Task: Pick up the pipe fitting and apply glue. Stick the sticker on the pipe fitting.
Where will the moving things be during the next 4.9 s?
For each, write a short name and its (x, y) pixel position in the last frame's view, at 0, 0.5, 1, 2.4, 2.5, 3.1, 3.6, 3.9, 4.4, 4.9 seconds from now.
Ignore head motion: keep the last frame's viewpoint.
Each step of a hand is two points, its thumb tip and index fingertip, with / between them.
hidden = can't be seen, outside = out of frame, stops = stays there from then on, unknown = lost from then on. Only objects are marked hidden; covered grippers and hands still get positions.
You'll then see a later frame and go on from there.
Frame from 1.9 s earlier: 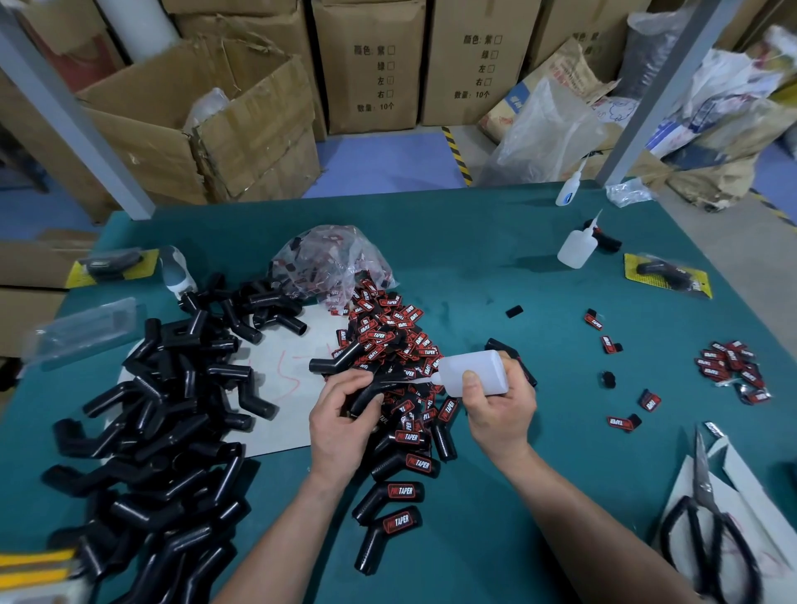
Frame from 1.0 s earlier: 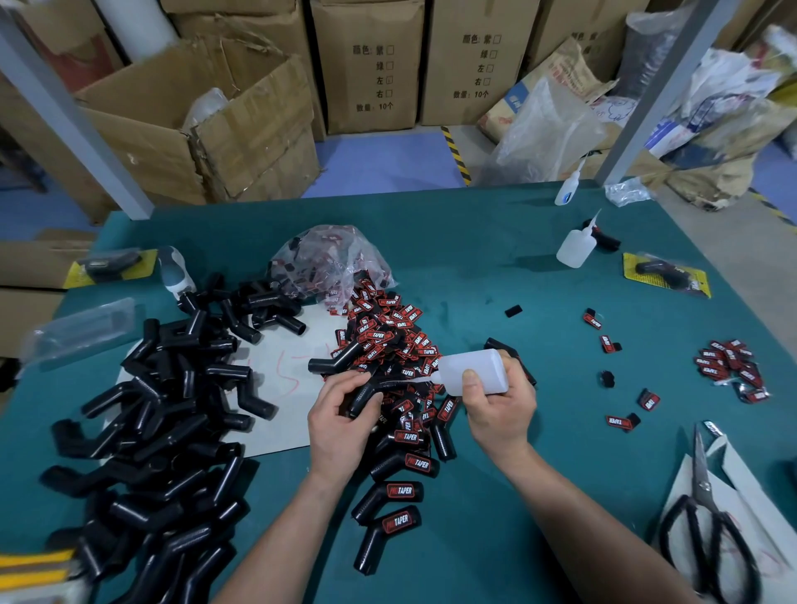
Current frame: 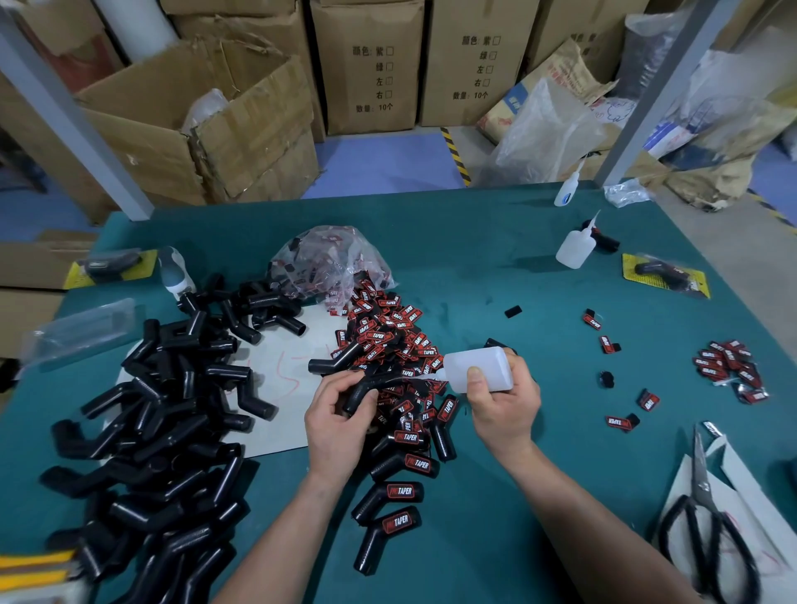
black angled pipe fitting: (366, 384) (364, 381) (367, 382) (368, 382) (367, 380) (359, 376) (359, 376) (361, 377) (356, 376) (353, 373)
white squeeze glue bottle: (476, 370) (479, 369) (478, 369) (479, 368) (481, 365) (465, 344) stops
left hand: (373, 394)/(366, 375) (368, 394)/(364, 376) (369, 396)/(365, 377) (373, 393)/(366, 375) (372, 392)/(364, 373) (364, 389)/(355, 372) (364, 389)/(354, 372) (367, 391)/(357, 372) (358, 386)/(350, 370) (355, 382)/(345, 368)
right hand: (473, 365)/(482, 359) (477, 363)/(484, 360) (476, 363)/(485, 360) (476, 364)/(483, 359) (481, 359)/(486, 357) (458, 352)/(465, 332) (454, 356)/(459, 345) (436, 366)/(434, 367) (426, 371)/(429, 371) (417, 386)/(413, 373)

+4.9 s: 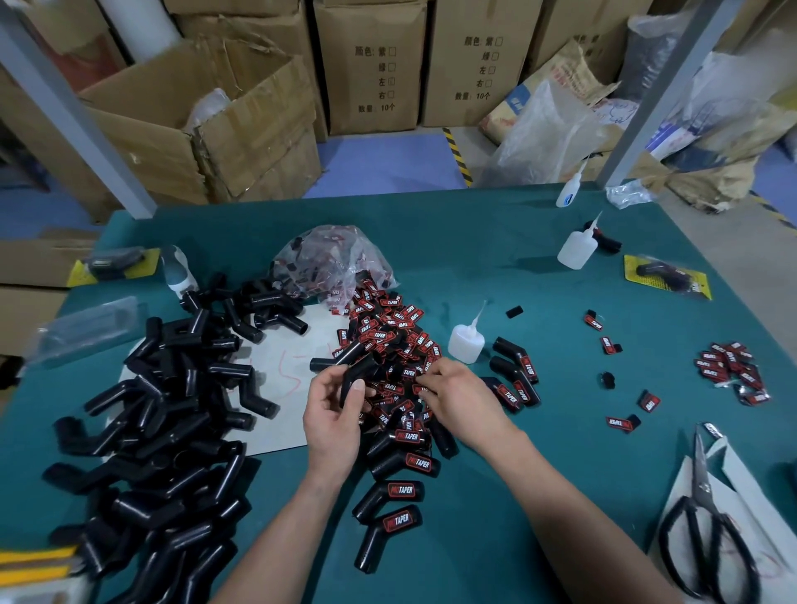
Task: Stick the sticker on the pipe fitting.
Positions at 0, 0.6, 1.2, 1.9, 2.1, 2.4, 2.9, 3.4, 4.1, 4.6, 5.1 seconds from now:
black angled pipe fitting: (355, 372) (362, 377) (379, 393) (380, 396) (380, 396) (381, 396) (376, 394) (373, 387) (376, 391) (385, 392) (376, 391)
left hand: (357, 382)/(347, 367) (366, 385)/(357, 367) (392, 396)/(389, 371) (395, 396)/(390, 370) (395, 396)/(392, 369) (396, 397)/(391, 368) (390, 394)/(383, 373) (379, 389)/(374, 372) (383, 395)/(379, 375) (392, 400)/(387, 379) (380, 393)/(378, 377)
right hand: (419, 386)/(414, 373) (416, 394)/(408, 390) (407, 389)/(404, 382) (407, 389)/(404, 382) (407, 389)/(404, 381) (407, 388)/(404, 382) (408, 381)/(405, 363) (395, 384)/(400, 389) (390, 392)/(396, 406) (397, 390)/(400, 395) (393, 392)/(394, 399)

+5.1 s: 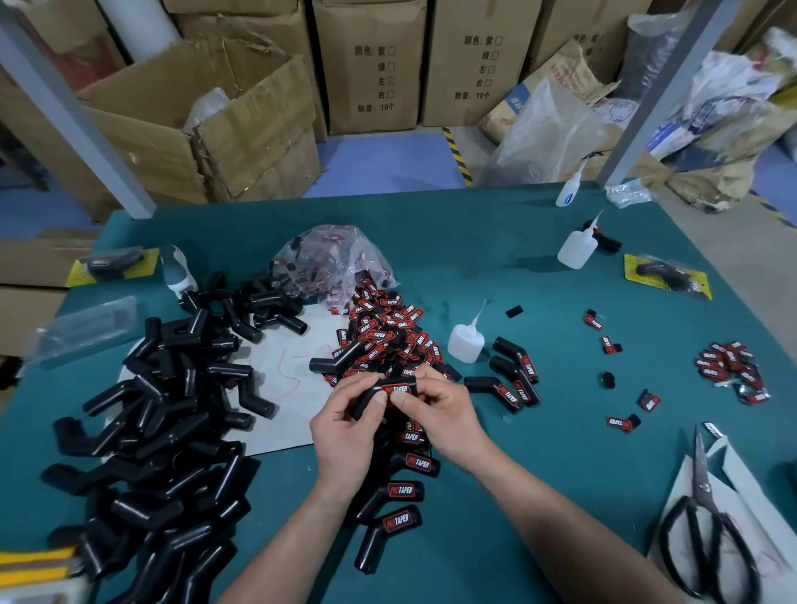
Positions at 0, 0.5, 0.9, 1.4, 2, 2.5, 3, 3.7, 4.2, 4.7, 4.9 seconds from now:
left hand: (380, 393)/(377, 377) (378, 393)/(378, 372) (368, 386)/(376, 381) (383, 396)/(377, 384) (385, 400)/(384, 390) (392, 406)/(389, 394) (388, 399)/(390, 390) (388, 397)/(389, 389) (389, 398)/(390, 386) (387, 394)/(391, 382) (386, 391)/(388, 381)
right hand: (393, 392)/(394, 399) (394, 387)/(391, 397) (389, 391)/(388, 401) (398, 390)/(393, 395) (398, 393)/(389, 399) (399, 390)/(394, 401) (398, 388)/(397, 407) (403, 384)/(399, 410) (408, 380)/(397, 403) (399, 388)/(395, 402) (403, 383)/(396, 405)

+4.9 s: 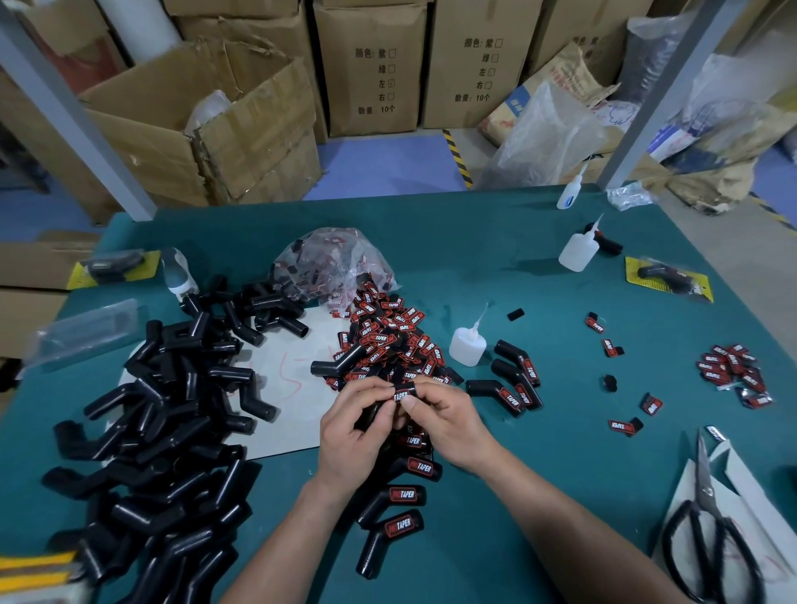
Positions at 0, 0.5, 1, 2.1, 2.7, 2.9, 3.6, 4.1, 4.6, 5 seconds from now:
left hand: (387, 395)/(390, 384) (383, 393)/(389, 382) (387, 399)/(382, 380) (382, 399)/(399, 379) (380, 402)/(397, 380) (382, 401)/(400, 379) (377, 395)/(395, 374) (388, 401)/(381, 371) (384, 399)/(386, 385) (383, 400)/(388, 388)
right hand: (405, 387)/(398, 409) (400, 400)/(402, 397) (407, 390)/(406, 396) (406, 390)/(408, 398) (406, 392)/(408, 400) (406, 393)/(408, 399) (403, 397)/(400, 396) (408, 388)/(402, 394) (400, 396)/(407, 410) (393, 404)/(392, 408)

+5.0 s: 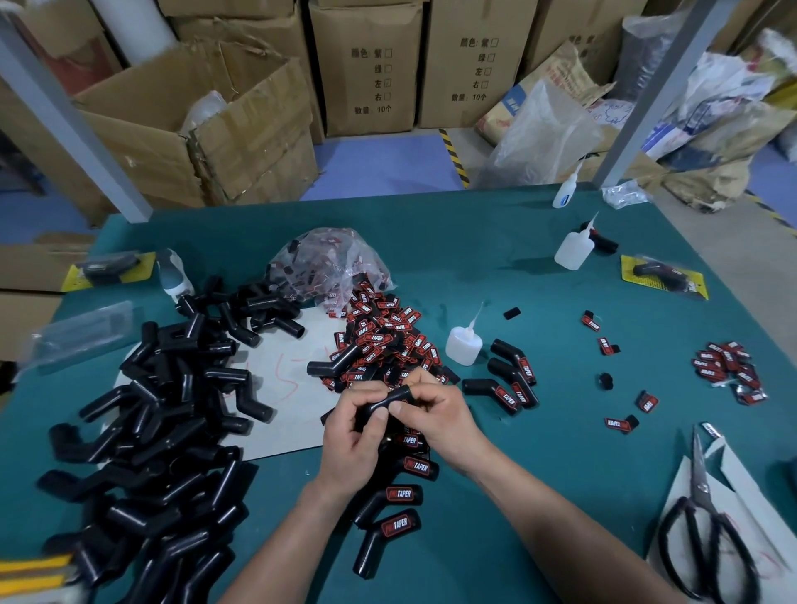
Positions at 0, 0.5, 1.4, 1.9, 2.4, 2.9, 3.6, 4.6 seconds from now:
right hand: (389, 404)/(388, 407) (385, 406)/(390, 417) (397, 395)/(405, 408) (393, 400)/(409, 420) (399, 394)/(401, 399) (395, 392)/(397, 403) (406, 380)/(414, 413) (394, 405)/(402, 423)

